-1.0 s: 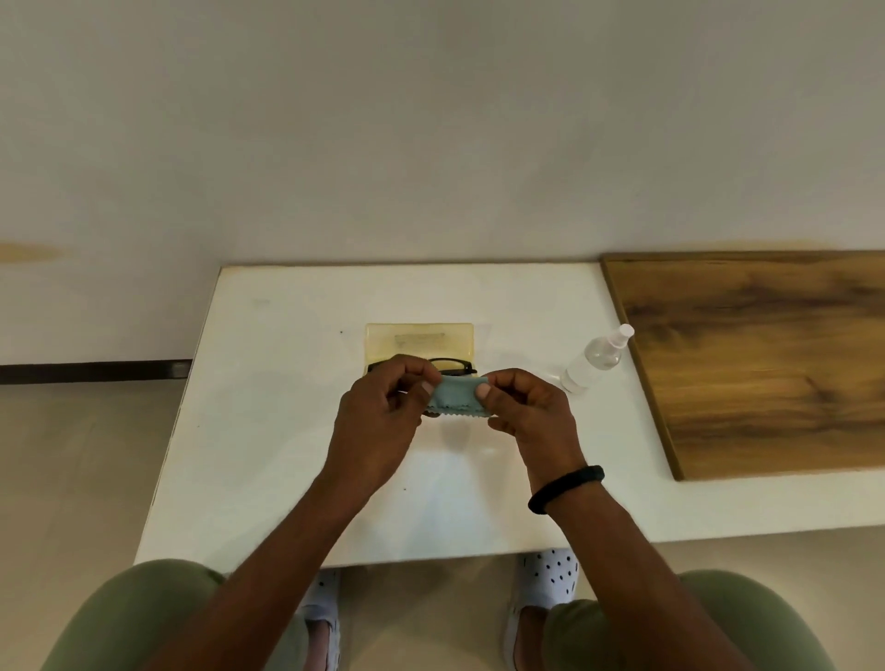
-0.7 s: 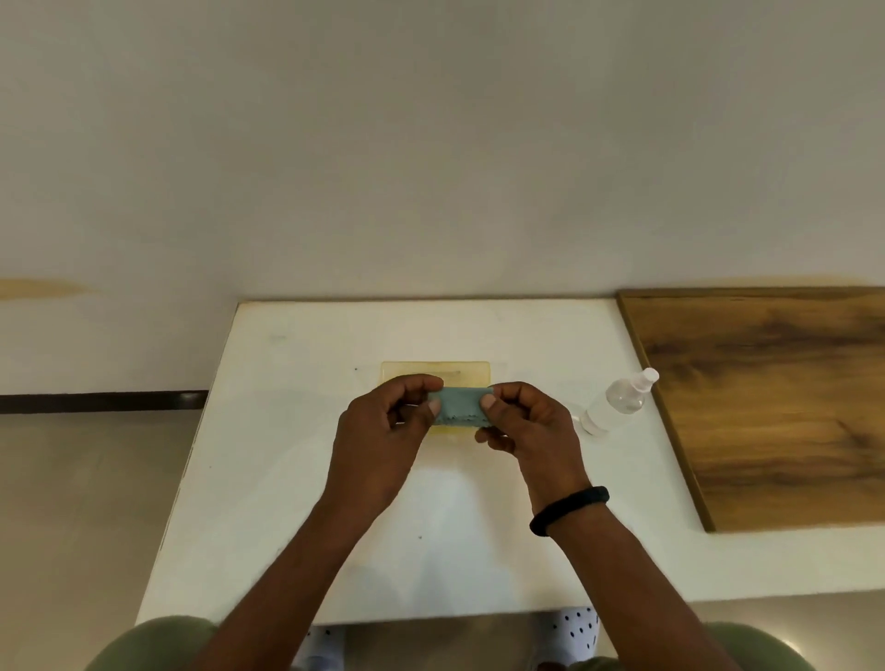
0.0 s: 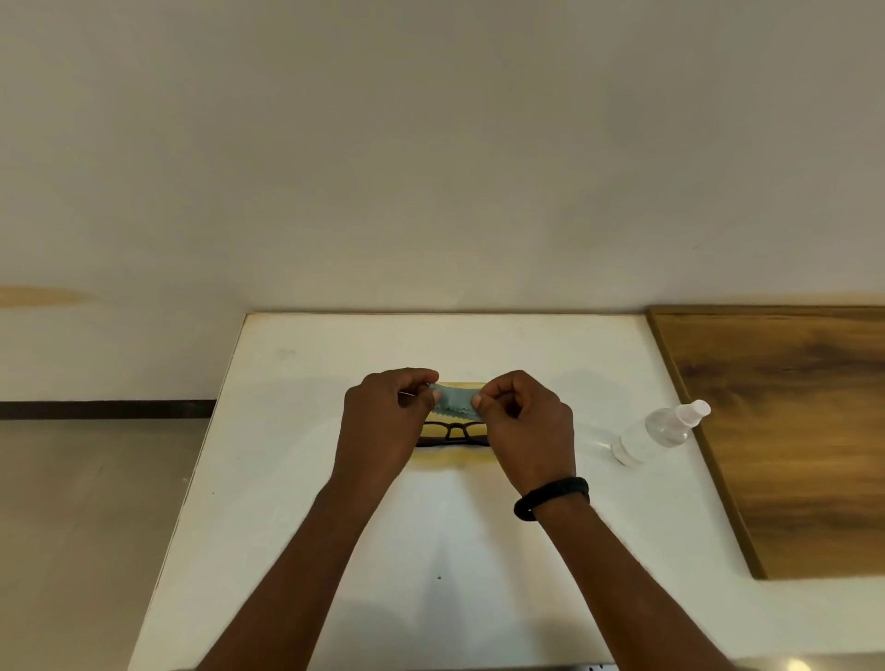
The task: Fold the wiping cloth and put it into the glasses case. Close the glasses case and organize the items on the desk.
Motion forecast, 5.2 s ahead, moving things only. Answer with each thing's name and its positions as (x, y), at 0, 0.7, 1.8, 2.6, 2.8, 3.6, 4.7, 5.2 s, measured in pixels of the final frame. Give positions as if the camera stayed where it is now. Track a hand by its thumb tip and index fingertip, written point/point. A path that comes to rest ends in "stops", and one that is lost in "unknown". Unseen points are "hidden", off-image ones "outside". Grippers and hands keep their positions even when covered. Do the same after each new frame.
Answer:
blue-green wiping cloth: (456, 403) (454, 430) (452, 451) (451, 450) (452, 450) (455, 453) hidden hidden
translucent yellow glasses case: (451, 427) (451, 427) (451, 427) (456, 437) (458, 438) (459, 442) (461, 450) (461, 451)
left hand: (433, 388)/(436, 373) (434, 416)/(436, 401) (428, 441)/(438, 415) (416, 494)/(399, 387) (416, 490)/(398, 387) (411, 491)/(399, 388) (393, 469)/(411, 430) (401, 465)/(409, 422)
right hand: (480, 399)/(484, 403) (475, 423)/(476, 425) (482, 454)/(484, 456) (483, 451)/(485, 453) (482, 451)/(481, 450) (509, 490)/(516, 384) (514, 468)/(511, 440) (524, 470)/(508, 442)

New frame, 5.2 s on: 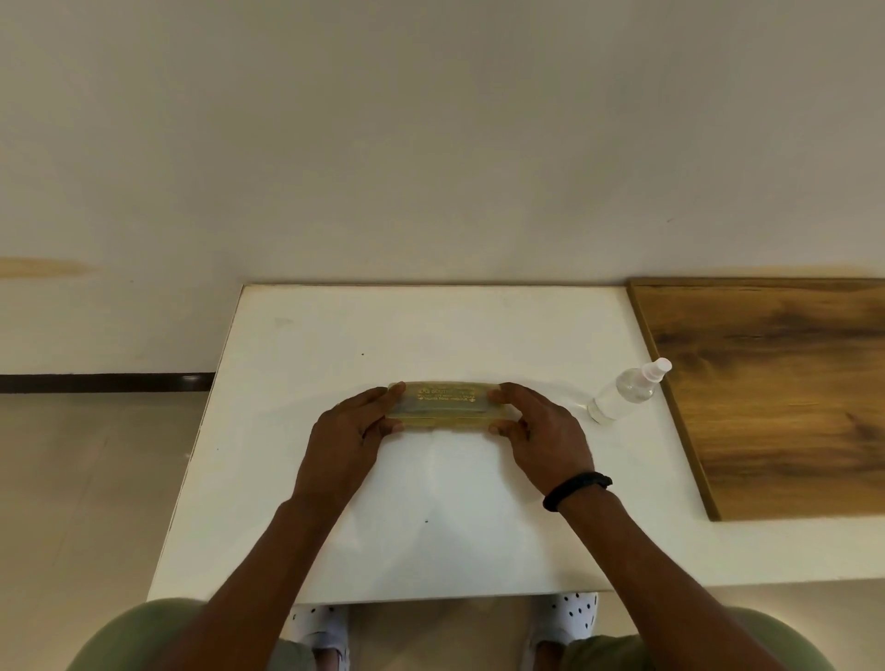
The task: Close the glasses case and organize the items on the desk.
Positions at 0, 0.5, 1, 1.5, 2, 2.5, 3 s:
small clear spray bottle: (626, 392) (626, 392) (626, 392) (626, 392) (627, 390) (543, 380) (535, 386)
right hand: (506, 427)/(491, 401) (509, 425)/(491, 399) (503, 422)/(491, 399) (608, 376)/(728, 336) (597, 394)/(619, 389) (520, 394)/(537, 381) (510, 400)/(533, 378)

